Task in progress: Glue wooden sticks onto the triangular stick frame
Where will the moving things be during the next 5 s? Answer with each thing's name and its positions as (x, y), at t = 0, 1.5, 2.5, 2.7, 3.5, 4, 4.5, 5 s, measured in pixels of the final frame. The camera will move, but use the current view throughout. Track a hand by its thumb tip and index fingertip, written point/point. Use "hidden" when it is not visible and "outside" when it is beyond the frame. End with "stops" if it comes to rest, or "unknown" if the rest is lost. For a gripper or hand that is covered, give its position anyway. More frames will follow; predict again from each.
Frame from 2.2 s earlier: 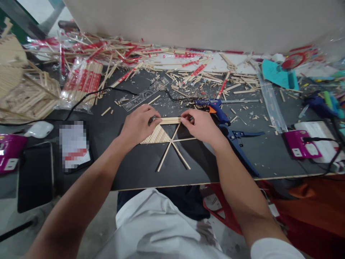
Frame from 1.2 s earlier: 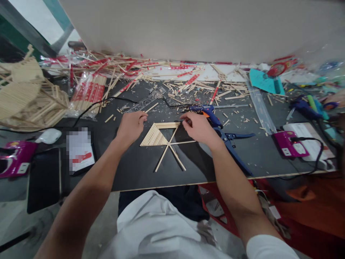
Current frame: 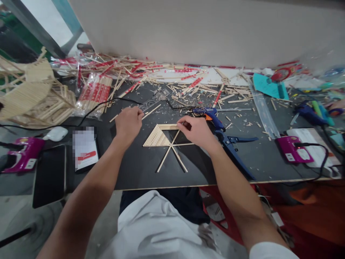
right hand: (179, 125)/(177, 126) (174, 131)/(171, 133) (195, 103)/(194, 104) (210, 81)/(209, 81) (186, 83)/(186, 83) (187, 86)/(188, 87) (186, 82)/(188, 85) (179, 86)/(178, 86)

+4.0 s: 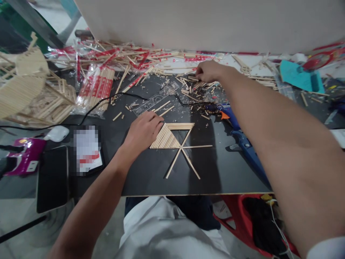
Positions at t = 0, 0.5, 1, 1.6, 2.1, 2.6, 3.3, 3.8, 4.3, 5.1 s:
short wooden stick: hidden hidden hidden hidden (185, 84) (181, 77) (190, 38) (183, 59) (172, 55) (198, 130)
short wooden stick: hidden hidden hidden hidden hidden (174, 81) (168, 71) (160, 79) (155, 85) (155, 85)
short wooden stick: hidden hidden hidden hidden hidden hidden hidden hidden (165, 56) (178, 128)
left hand: (161, 123)/(163, 122) (161, 123)/(163, 123) (161, 122)/(162, 122) (161, 123)/(163, 122) (162, 123)/(163, 123) (153, 119)/(154, 119) (150, 120)/(151, 120) (156, 120)/(158, 118) (159, 122)/(160, 120) (183, 133)/(175, 123)
right hand: (199, 78)/(200, 78) (198, 72)/(200, 76) (190, 78)/(187, 77) (186, 79)/(186, 80) (183, 93)/(185, 90) (176, 87)/(174, 86) (157, 48)/(167, 56) (167, 68)/(170, 68) (160, 67)/(159, 59) (181, 124)/(170, 117)

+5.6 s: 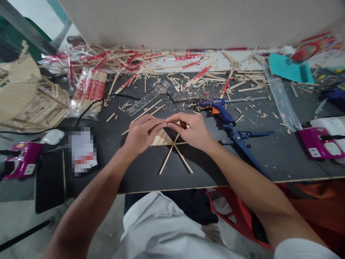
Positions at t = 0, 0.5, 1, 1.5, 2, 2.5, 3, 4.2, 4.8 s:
short wooden stick: (184, 125) (188, 123) (186, 127) (184, 130) (177, 133) (177, 132) (194, 117) (188, 123) (186, 126)
short wooden stick: (166, 122) (166, 120) (166, 121) (165, 119) (164, 119) (164, 118) (174, 111) (167, 124) (165, 126)
left hand: (165, 125)/(166, 123) (161, 122)/(161, 122) (161, 123)/(163, 123) (162, 123)/(162, 122) (161, 120)/(160, 122) (160, 120)/(160, 121) (155, 115)/(158, 113) (164, 129)/(163, 127) (161, 129)/(162, 129)
right hand: (167, 124)/(166, 124) (170, 121)/(172, 122) (169, 123)/(167, 123) (168, 121)/(165, 122) (169, 122)/(162, 121) (171, 122)/(163, 120) (177, 110)/(177, 111) (168, 124)/(167, 125) (166, 127)/(165, 127)

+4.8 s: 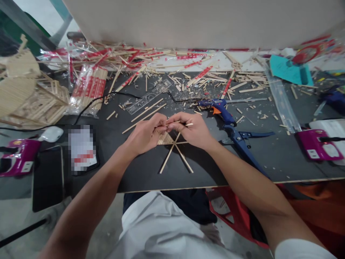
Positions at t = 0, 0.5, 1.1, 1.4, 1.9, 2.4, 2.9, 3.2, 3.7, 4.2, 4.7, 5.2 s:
short wooden stick: (188, 125) (191, 123) (191, 123) (192, 122) (192, 123) (192, 122) (191, 124) (191, 122) (194, 119) stops
left hand: (162, 128)/(163, 128) (165, 125)/(166, 125) (164, 126)/(164, 128) (165, 125)/(165, 125) (164, 125)/(165, 126) (165, 125)/(165, 125) (165, 128)/(164, 129) (165, 135)/(165, 133) (167, 131)/(167, 130) (165, 131)/(167, 131) (167, 128)/(168, 129) (164, 127)/(167, 130)
right hand: (167, 125)/(166, 126) (170, 122)/(168, 123) (169, 123)/(167, 123) (170, 121)/(168, 122) (170, 122)/(168, 122) (170, 122)/(169, 123) (170, 124)/(168, 126) (169, 126)/(170, 128) (172, 123)/(173, 125) stops

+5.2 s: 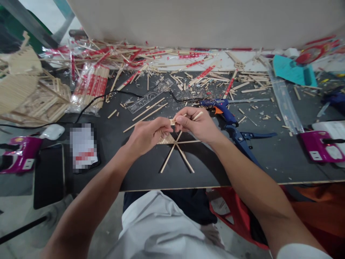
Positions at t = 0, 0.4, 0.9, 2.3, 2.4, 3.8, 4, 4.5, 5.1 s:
long wooden stick: (146, 117) (146, 117) (146, 117) (146, 117) (152, 112) (141, 111) stops
short wooden stick: (196, 117) (197, 116) (197, 117) (179, 125) (180, 126) (170, 124) (170, 124) (171, 124) (168, 122)
short wooden stick: (171, 123) (173, 122) (173, 122) (160, 113) (157, 110) hidden hidden hidden hidden
left hand: (166, 126)/(169, 130) (170, 126)/(170, 128) (170, 129)/(170, 129) (155, 119)/(155, 117) (150, 118)/(151, 115) (169, 129)/(163, 122) (169, 130)/(164, 123) (165, 125)/(164, 125) (159, 120)/(160, 124)
right hand: (174, 120)/(175, 123) (174, 120)/(175, 123) (176, 119)/(175, 123) (169, 126)/(173, 113) (173, 123)/(176, 115) (178, 124)/(176, 126) (179, 124)/(178, 125) (179, 123)/(178, 125) (177, 117)/(174, 122)

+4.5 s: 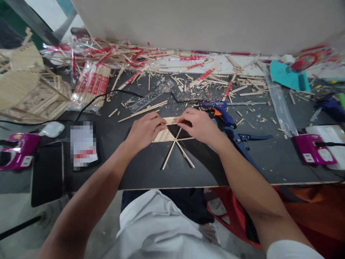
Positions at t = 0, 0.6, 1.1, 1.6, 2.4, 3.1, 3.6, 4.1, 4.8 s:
short wooden stick: (171, 124) (169, 122) (179, 88) hidden hidden hidden hidden hidden hidden
short wooden stick: (149, 83) (149, 83) (149, 83) (154, 82) (167, 82) (173, 112) (174, 119) stops
left hand: (166, 125)/(165, 125) (160, 120)/(161, 124) (149, 116)/(148, 119) (153, 119)/(152, 120) (158, 120)/(158, 115) (161, 116)/(161, 116) (166, 121)/(166, 118) (166, 124)/(169, 121) (164, 118)/(167, 117)
right hand: (179, 123)/(178, 126) (177, 118)/(175, 122) (170, 83)/(174, 85) unknown

